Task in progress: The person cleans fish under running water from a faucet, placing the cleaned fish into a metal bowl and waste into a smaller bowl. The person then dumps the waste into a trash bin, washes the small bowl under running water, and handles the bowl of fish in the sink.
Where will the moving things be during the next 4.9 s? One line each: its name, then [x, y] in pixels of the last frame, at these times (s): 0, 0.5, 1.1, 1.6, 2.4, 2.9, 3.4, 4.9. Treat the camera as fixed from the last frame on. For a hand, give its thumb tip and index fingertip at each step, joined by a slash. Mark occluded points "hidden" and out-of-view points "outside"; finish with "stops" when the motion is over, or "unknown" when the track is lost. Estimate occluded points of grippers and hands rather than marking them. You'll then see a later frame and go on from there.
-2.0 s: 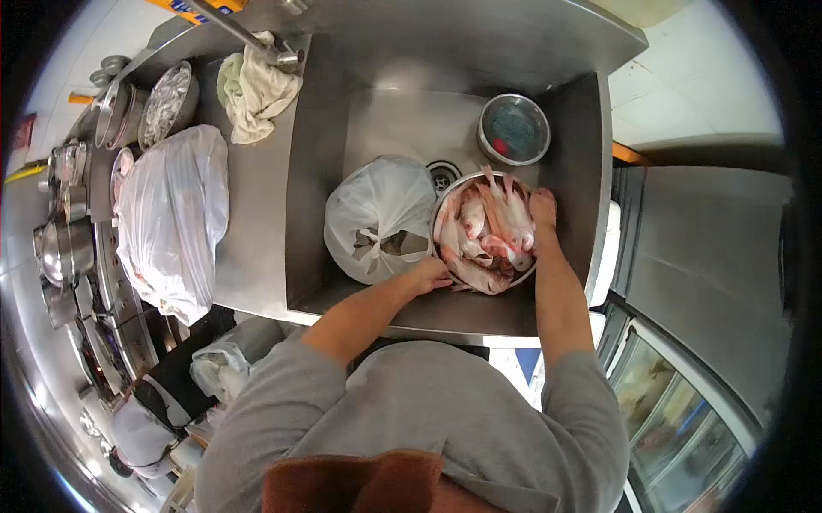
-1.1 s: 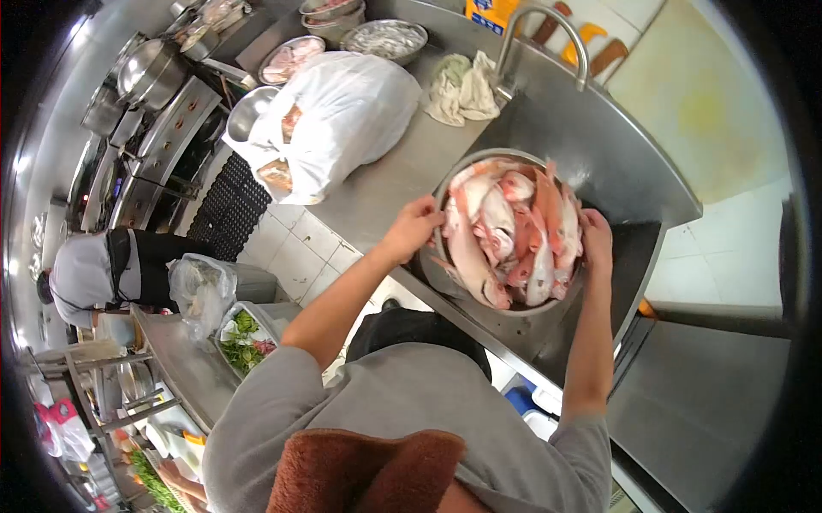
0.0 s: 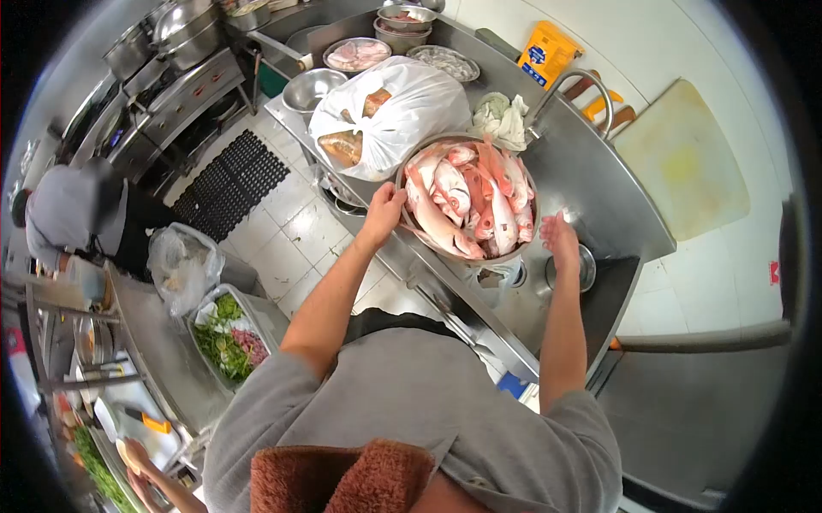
large metal bowl of red fish: [467, 200] [469, 197] [466, 196] [465, 197] [461, 194] [452, 183] stops
left hand: [403, 191]/[402, 199] [404, 192]/[404, 193] [404, 189]/[405, 192] [404, 188]/[403, 192] [399, 186]/[400, 189] [392, 177]/[395, 177] stops
right hand: [555, 215]/[544, 220] [537, 276]/[534, 277] [522, 249]/[516, 248] [518, 273]/[512, 270] [519, 232]/[511, 223] [523, 233]/[518, 238] [505, 213]/[508, 208] [543, 223]/[546, 221]

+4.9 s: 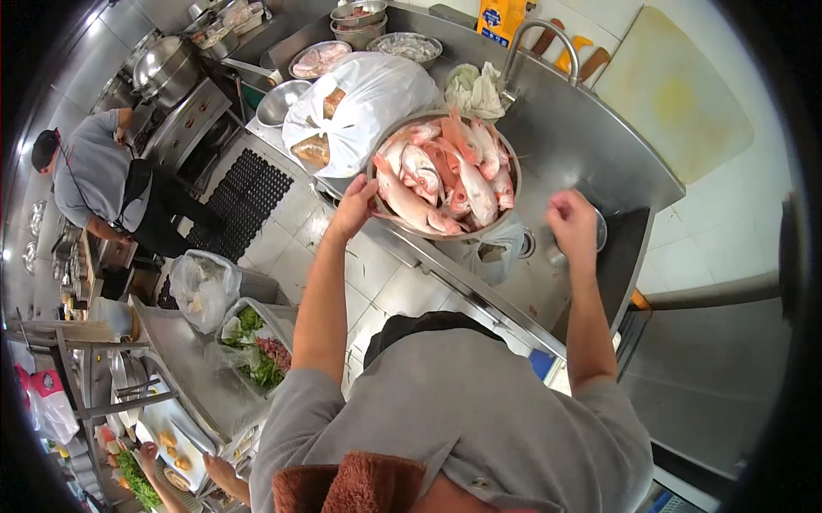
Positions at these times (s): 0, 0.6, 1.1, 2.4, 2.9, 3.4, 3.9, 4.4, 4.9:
large metal bowl of red fish: [444, 176] [445, 174] [446, 174] [465, 162] [500, 129] [502, 131] [494, 135] stops
small metal faucet handle: [509, 96] [509, 96] [511, 95] [518, 91] hidden hidden hidden [520, 77] hidden
left hand: [376, 180]/[383, 181] [376, 183]/[379, 185] [376, 179]/[376, 184] [407, 188]/[412, 183] [489, 168]/[492, 168] [454, 133]/[452, 138] [447, 136]/[445, 140] [439, 146]/[440, 143] [443, 144]/[445, 143]
right hand: [549, 209]/[553, 206] [563, 219]/[560, 212] [516, 98]/[510, 89] [539, 171]/[524, 172] [553, 144]/[552, 135] [552, 132]/[548, 122] [552, 131]/[546, 120] [521, 81]/[514, 81] [545, 93]/[541, 92]

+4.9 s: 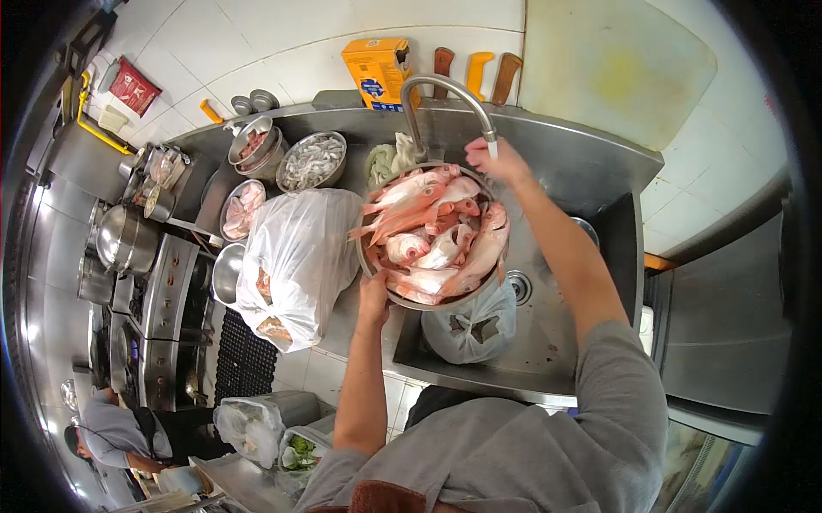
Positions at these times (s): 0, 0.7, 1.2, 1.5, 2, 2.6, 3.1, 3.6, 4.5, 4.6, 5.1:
right hand: [467, 152]/[463, 150] [477, 155]/[471, 156] [481, 152]/[479, 156] [495, 149]/[493, 155] [487, 144]/[488, 147] [490, 138]/[487, 139] [502, 131]/[489, 112] [484, 155]/[469, 131] [461, 154]/[450, 158] [468, 152]/[458, 156] [445, 167]/[439, 166]

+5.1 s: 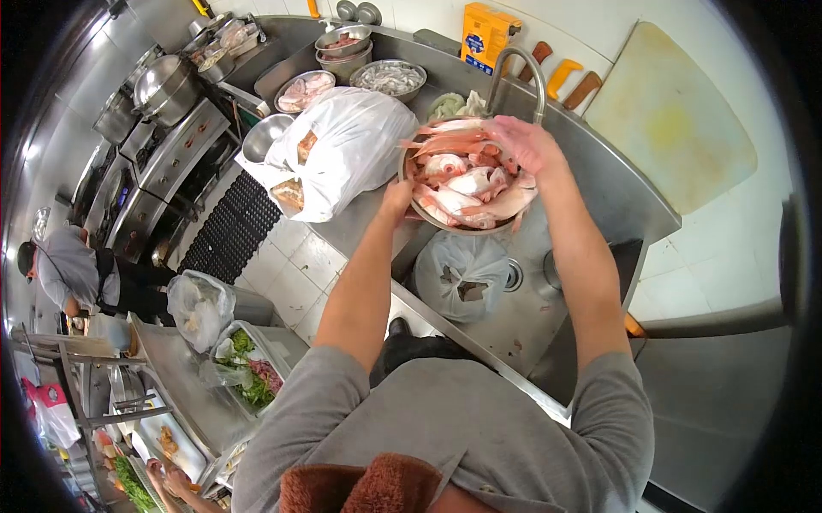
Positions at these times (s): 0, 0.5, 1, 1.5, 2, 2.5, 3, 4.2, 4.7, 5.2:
large metal bowl of red fish: [469, 176] [470, 175] [469, 175] [470, 177] [469, 176] [469, 174] [470, 175] [477, 187] stops
left hand: [416, 181]/[419, 184] [415, 181]/[418, 181] [415, 182]/[419, 184] [416, 181]/[421, 185] [416, 180]/[421, 186] [416, 180]/[420, 184] [416, 182]/[420, 185] [431, 148]/[425, 141] [557, 137]/[552, 139] [499, 130]/[504, 123]
right hand: [511, 123]/[505, 122] [523, 122]/[510, 118] [527, 124]/[517, 124] [519, 114]/[512, 124] [522, 115]/[519, 117] [522, 118]/[512, 122] [526, 126]/[526, 131] [534, 206]/[531, 213] stops

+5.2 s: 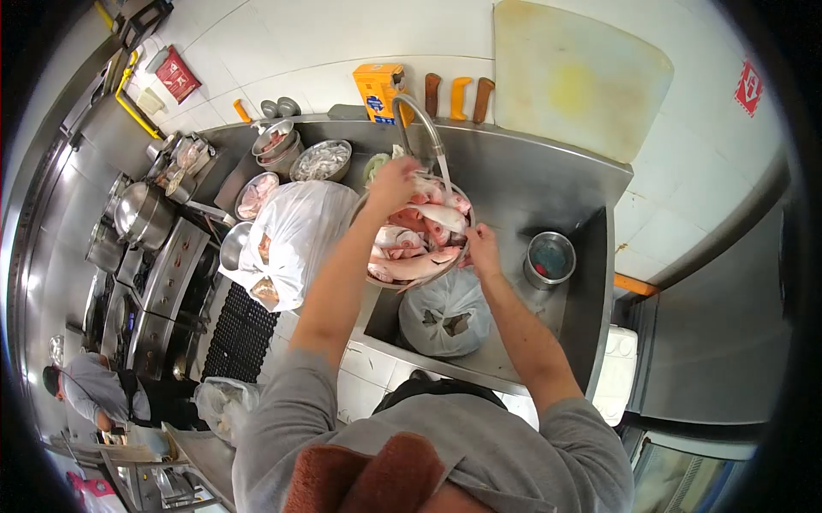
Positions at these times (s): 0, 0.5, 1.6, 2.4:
left hand: [409, 176]/[412, 168] [356, 255]/[344, 248] [352, 218]/[353, 215] [351, 216]/[348, 216]
right hand: [468, 227]/[468, 236] [469, 232]/[470, 234] [447, 151]/[439, 158] [423, 158]/[407, 166]

